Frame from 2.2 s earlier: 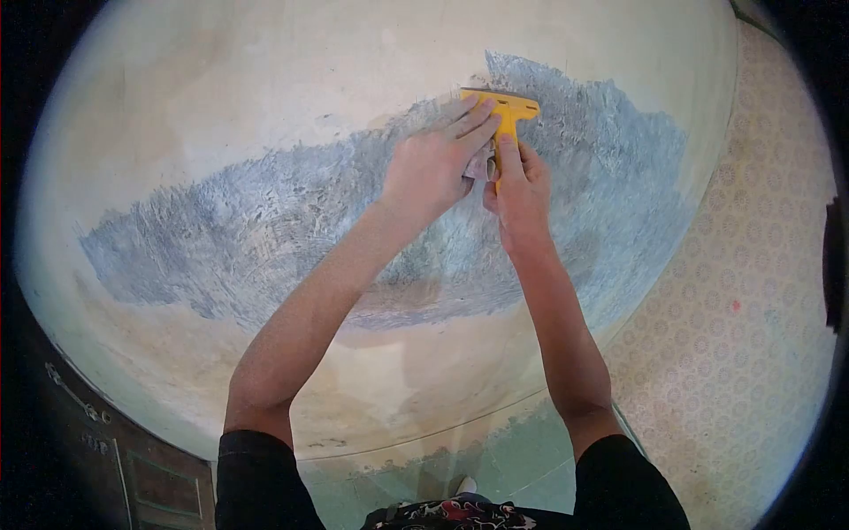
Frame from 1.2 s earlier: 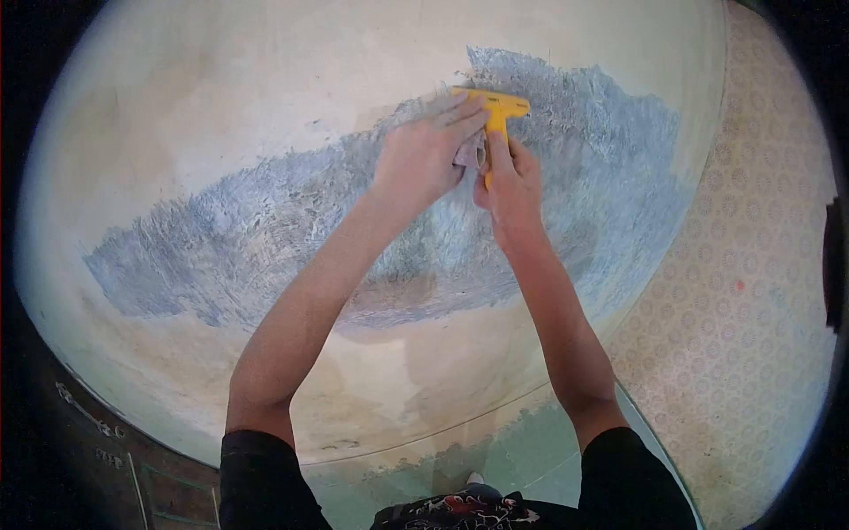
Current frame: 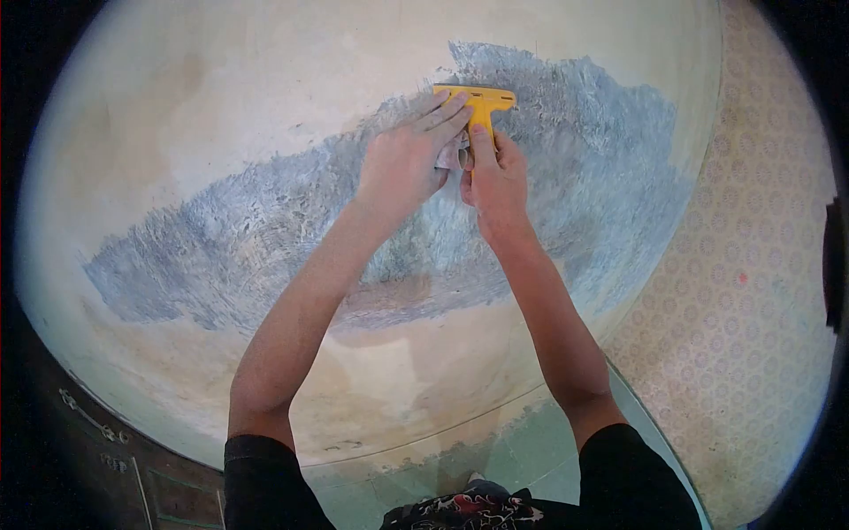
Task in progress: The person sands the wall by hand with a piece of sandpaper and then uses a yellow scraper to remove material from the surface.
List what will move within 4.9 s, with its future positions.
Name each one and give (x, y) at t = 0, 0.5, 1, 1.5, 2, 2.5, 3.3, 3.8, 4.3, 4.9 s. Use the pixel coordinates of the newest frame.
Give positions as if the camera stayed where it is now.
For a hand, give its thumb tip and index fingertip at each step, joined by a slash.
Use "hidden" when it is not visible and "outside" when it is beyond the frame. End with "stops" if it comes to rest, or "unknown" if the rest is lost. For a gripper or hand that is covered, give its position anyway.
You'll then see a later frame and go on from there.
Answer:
yellow scraper: (480, 110) (481, 109) (480, 111) (485, 101) (481, 267) (510, 378) (664, 394) (670, 362) (682, 324) (684, 292)
folded piece of sandpaper: (450, 155) (450, 160) (446, 154) (456, 146) (348, 439) (318, 455) hidden hidden (668, 139) hidden
left hand: (442, 158)/(467, 111) (438, 157)/(467, 111) (442, 150)/(464, 105) (449, 154)/(474, 110) (360, 439)/(355, 432) (323, 451)/(319, 446) (480, 170)/(497, 136) (600, 173)/(607, 149) (670, 142)/(674, 128) (670, 153)/(673, 146)
right hand: (479, 130)/(467, 148) (480, 127)/(468, 147) (477, 126)/(466, 146) (485, 124)/(475, 134) (469, 289)/(474, 282) (510, 391)/(514, 395) (661, 404)/(659, 410) (669, 372)/(667, 379) (679, 331)/(677, 339) (684, 299)/(683, 305)

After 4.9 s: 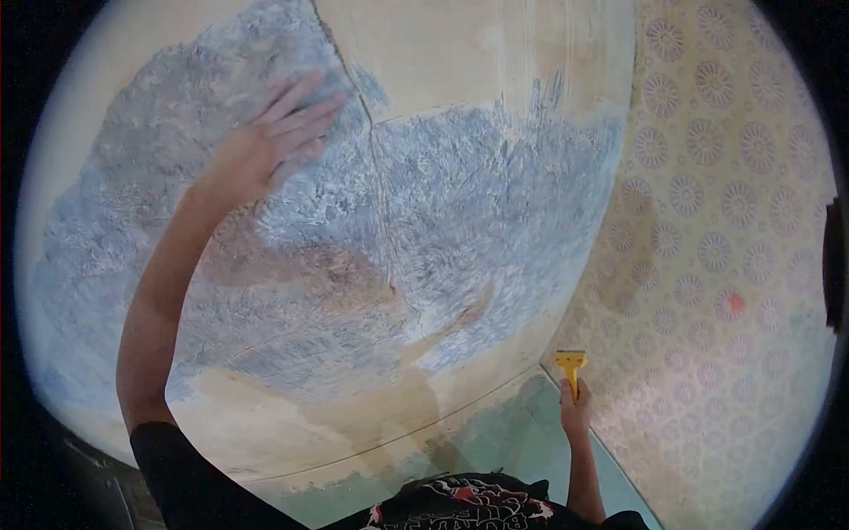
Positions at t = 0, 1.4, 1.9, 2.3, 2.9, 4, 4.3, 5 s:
yellow scraper: (572, 366) (617, 366) (624, 370) (627, 378) (635, 378) (593, 374) (563, 373) (452, 441)
folded piece of sandpaper: hidden (422, 13) (486, 42) (525, 69) hidden (276, 223) (269, 302) (258, 404)
left hand: (296, 119)/(320, 88) (430, 17)/outside (499, 45)/(515, 15) (535, 63)/(549, 39) (545, 138)/(554, 121) (290, 230)/(279, 191) (271, 306)/(267, 275) (254, 399)/(241, 378)
right hand: (566, 383)/(565, 392) (614, 380)/(612, 387) (619, 386)/(617, 392) (624, 392)/(620, 400) (629, 393)/(626, 399) (591, 387)/(592, 396) (562, 390)/(565, 400) (452, 457)/(457, 463)

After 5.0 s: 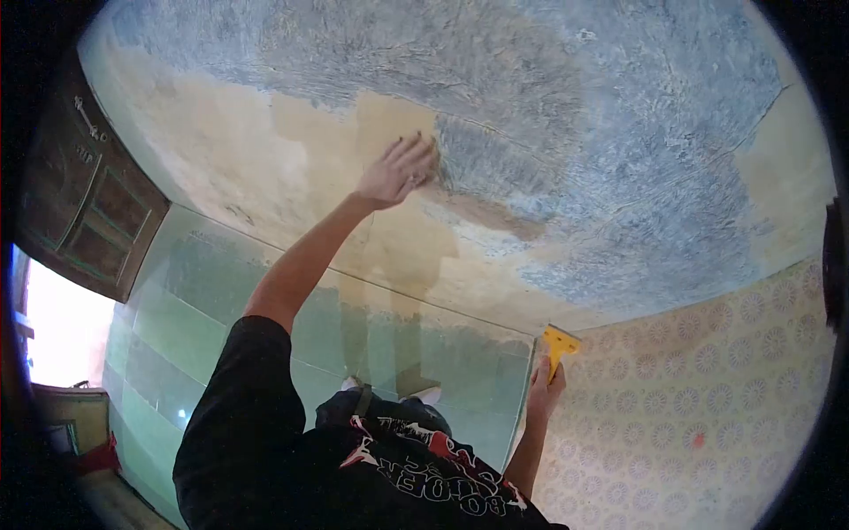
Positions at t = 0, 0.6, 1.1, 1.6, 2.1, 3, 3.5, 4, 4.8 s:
yellow scraper: (557, 347) (514, 301) (451, 206) (438, 162) (438, 170) stops
folded piece of sandpaper: (417, 176) (389, 147) (380, 192) (377, 181) (388, 179) (401, 170) stops
left hand: (416, 168)/(426, 140) (380, 147)/(403, 126) (377, 185)/(384, 157) (391, 176)/(403, 169) (409, 156)/(412, 157) (420, 155)/(425, 161) stops
right hand: (546, 360)/(540, 367) (503, 315)/(498, 326) (450, 217)/(438, 216) (436, 161)/(425, 165) (437, 172)/(422, 182) (442, 166)/(428, 185) (439, 167)/(427, 187) stops

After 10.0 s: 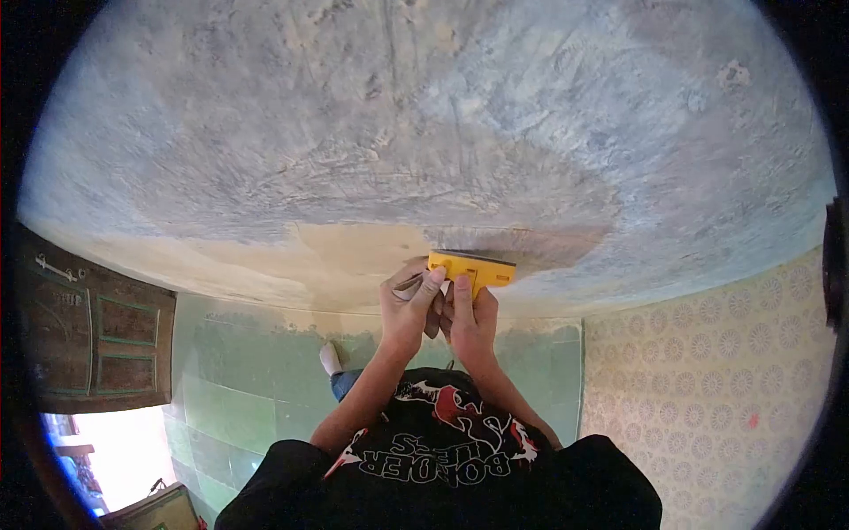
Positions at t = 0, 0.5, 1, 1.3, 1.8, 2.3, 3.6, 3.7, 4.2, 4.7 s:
left hand: (440, 270)/(446, 268) (440, 270)/(445, 268) (439, 270)/(444, 268) (439, 269)/(443, 267) (440, 270)/(444, 265) (438, 273)/(441, 269) (436, 268)/(437, 263) (434, 268)/(436, 266) (434, 274)/(434, 273) (432, 275)/(431, 278)

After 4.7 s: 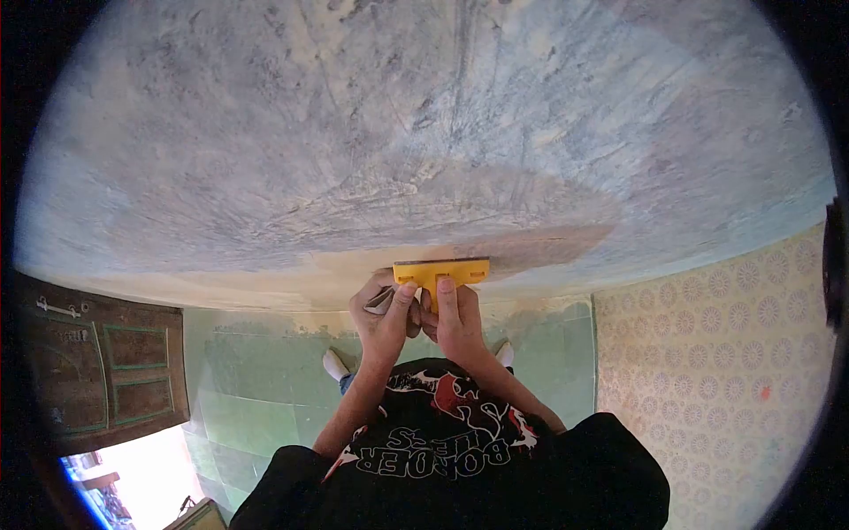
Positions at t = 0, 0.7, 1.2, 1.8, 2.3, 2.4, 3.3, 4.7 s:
yellow scraper: (440, 277) (440, 276) (441, 270) (443, 298) (449, 285) (445, 282) (431, 275) (448, 276)
folded piece of sandpaper: (379, 303) (379, 302) (378, 301) (369, 321) (388, 317) (387, 315) (375, 302) (390, 304)
left hand: (409, 282)/(410, 284) (410, 280)/(410, 285) (411, 278)/(414, 281) (388, 297)/(399, 293) (413, 293)/(421, 289) (413, 290)/(421, 289) (398, 278)/(406, 273) (414, 277)/(424, 275)
right hand: (442, 278)/(427, 310) (446, 278)/(426, 303) (444, 275)/(434, 311) (456, 315)/(431, 304) (449, 296)/(435, 293) (446, 292)/(430, 295) (435, 273)/(415, 300) (443, 272)/(435, 313)

